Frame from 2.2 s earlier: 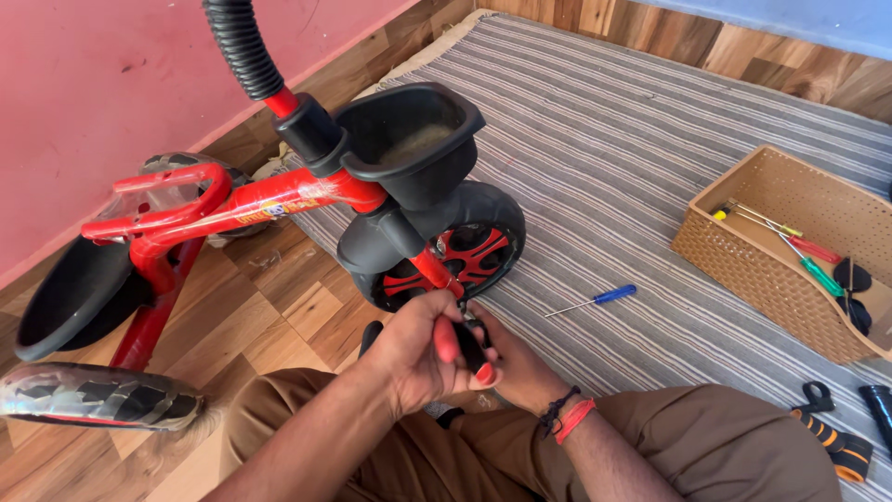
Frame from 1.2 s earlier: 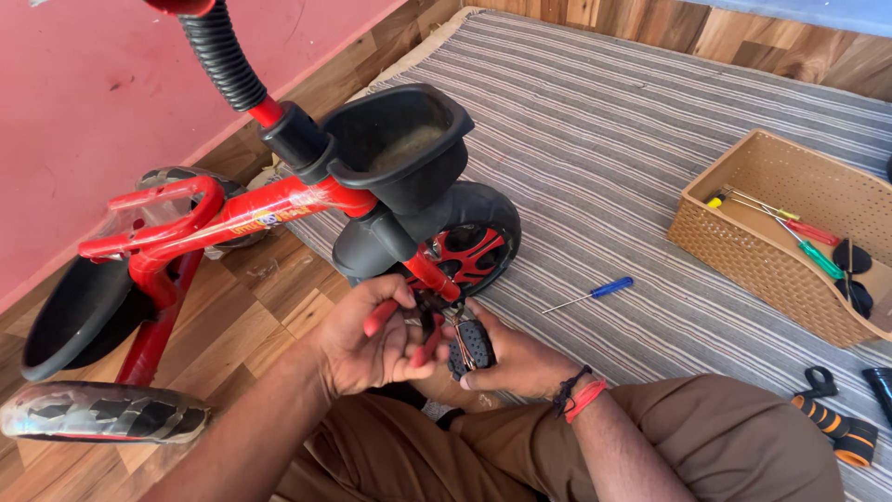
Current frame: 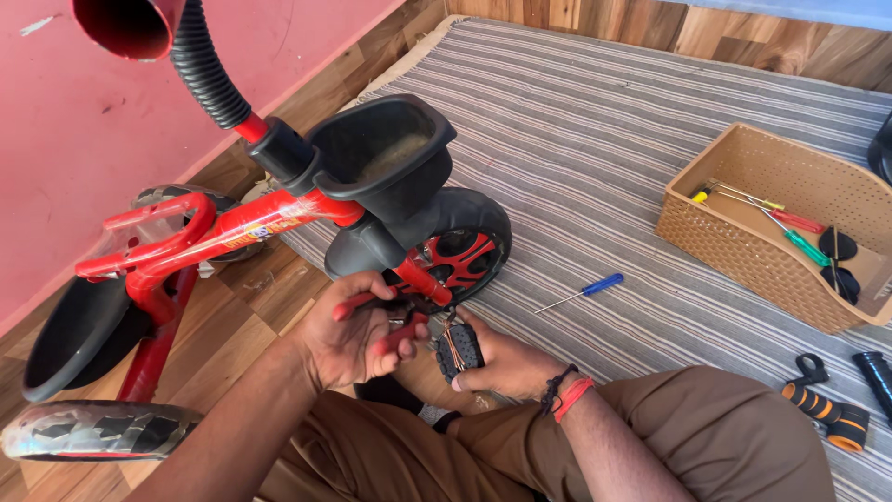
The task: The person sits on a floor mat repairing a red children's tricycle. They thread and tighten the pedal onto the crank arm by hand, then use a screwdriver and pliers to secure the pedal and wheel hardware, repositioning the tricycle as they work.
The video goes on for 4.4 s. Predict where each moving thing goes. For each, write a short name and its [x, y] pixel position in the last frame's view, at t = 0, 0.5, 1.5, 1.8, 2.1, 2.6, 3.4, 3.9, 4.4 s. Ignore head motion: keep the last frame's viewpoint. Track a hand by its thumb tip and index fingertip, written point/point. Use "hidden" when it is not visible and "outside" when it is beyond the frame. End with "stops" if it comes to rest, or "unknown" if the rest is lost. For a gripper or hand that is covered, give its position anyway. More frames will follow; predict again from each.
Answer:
red children's tricycle: [309, 209] [301, 212] [298, 211] [294, 211] [292, 211] [290, 210] [295, 209] stops
red and black pliers: [387, 315] [442, 365] [405, 329] [431, 369] [422, 372] [399, 363] [407, 330] [438, 366] [395, 318]
left hand: [388, 290]/[424, 318] [442, 346]/[445, 338] [406, 309]/[435, 328] [438, 355]/[451, 364] [423, 360]/[441, 354] [389, 347]/[429, 368] [406, 310]/[438, 332] [448, 356]/[451, 357] [392, 294]/[431, 324]
right hand: [456, 385]/[446, 305] [463, 381]/[452, 299] [457, 388]/[446, 306] [452, 384]/[458, 288] [446, 378]/[451, 272] [443, 334]/[442, 281] [446, 332]/[443, 280] stops

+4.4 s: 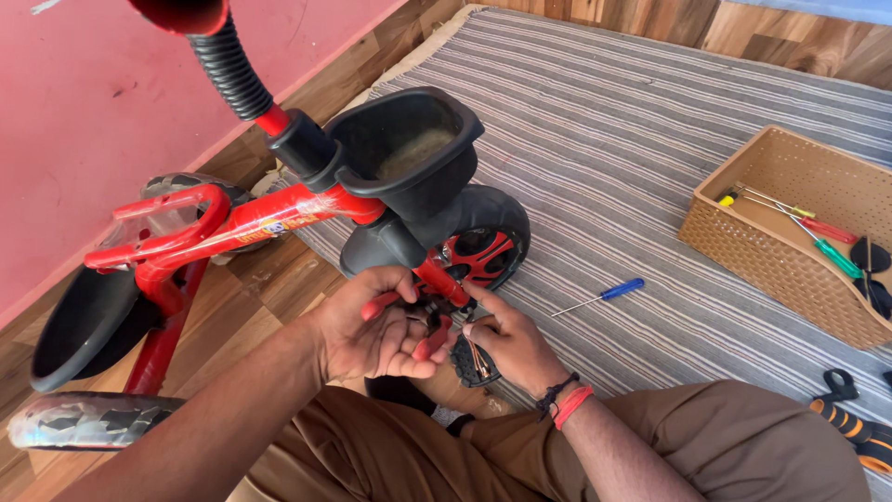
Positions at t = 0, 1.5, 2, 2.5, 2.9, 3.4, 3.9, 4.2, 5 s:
red and black pliers: [415, 318] [459, 364] [406, 329] [418, 326] [433, 341] [455, 370] [449, 386] [549, 324] [636, 252]
left hand: [413, 294]/[451, 325] [459, 342]/[465, 339] [401, 307]/[452, 333] [411, 303]/[453, 332] [431, 323]/[448, 339] [454, 351]/[462, 342] [453, 440]/[437, 339] [562, 353]/[548, 287] [611, 273]/[598, 236]
right hand: [467, 329]/[464, 280] [465, 328]/[460, 283] [466, 331]/[461, 286] [466, 329]/[460, 284] [466, 324]/[460, 282] [464, 329]/[463, 283] [496, 317]/[499, 285] [544, 289]/[528, 279] [629, 249]/[657, 224]

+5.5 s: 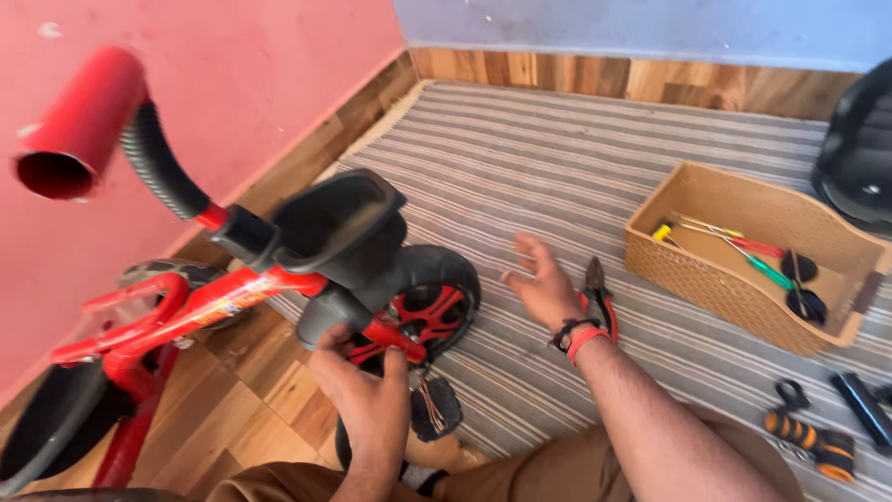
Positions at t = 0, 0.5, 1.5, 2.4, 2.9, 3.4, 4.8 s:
red children's tricycle: [279, 284] [276, 292] [269, 304] [259, 313] [245, 304] [236, 263] [251, 261]
left hand: [390, 348]/[341, 326] [368, 323]/[298, 307] [356, 362]/[356, 348] [383, 430]/[381, 420] [430, 288]/[434, 273] [388, 296]/[411, 282] [398, 304]/[402, 298]
right hand: [510, 278]/[521, 239] [450, 318]/[451, 250] [452, 320]/[459, 307] [442, 321]/[441, 298] [448, 313]/[442, 291] [438, 312]/[446, 277] [440, 326]/[439, 303]

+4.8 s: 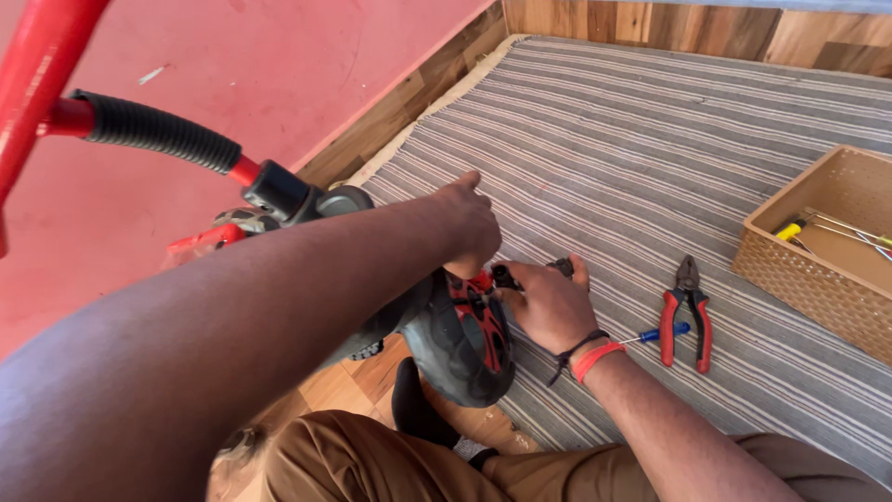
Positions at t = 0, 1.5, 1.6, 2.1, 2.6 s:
red children's tricycle: [314, 209] [339, 200] [334, 201] [332, 199] [320, 197]
left hand: [457, 266]/[460, 260] [469, 251]/[467, 244] [469, 255]/[469, 247] [470, 260]/[471, 259] [462, 273]/[467, 264]
right hand: [499, 293]/[500, 269] [493, 296]/[510, 297] [492, 300]/[511, 298] [494, 322]/[503, 297] [496, 323]/[498, 295]

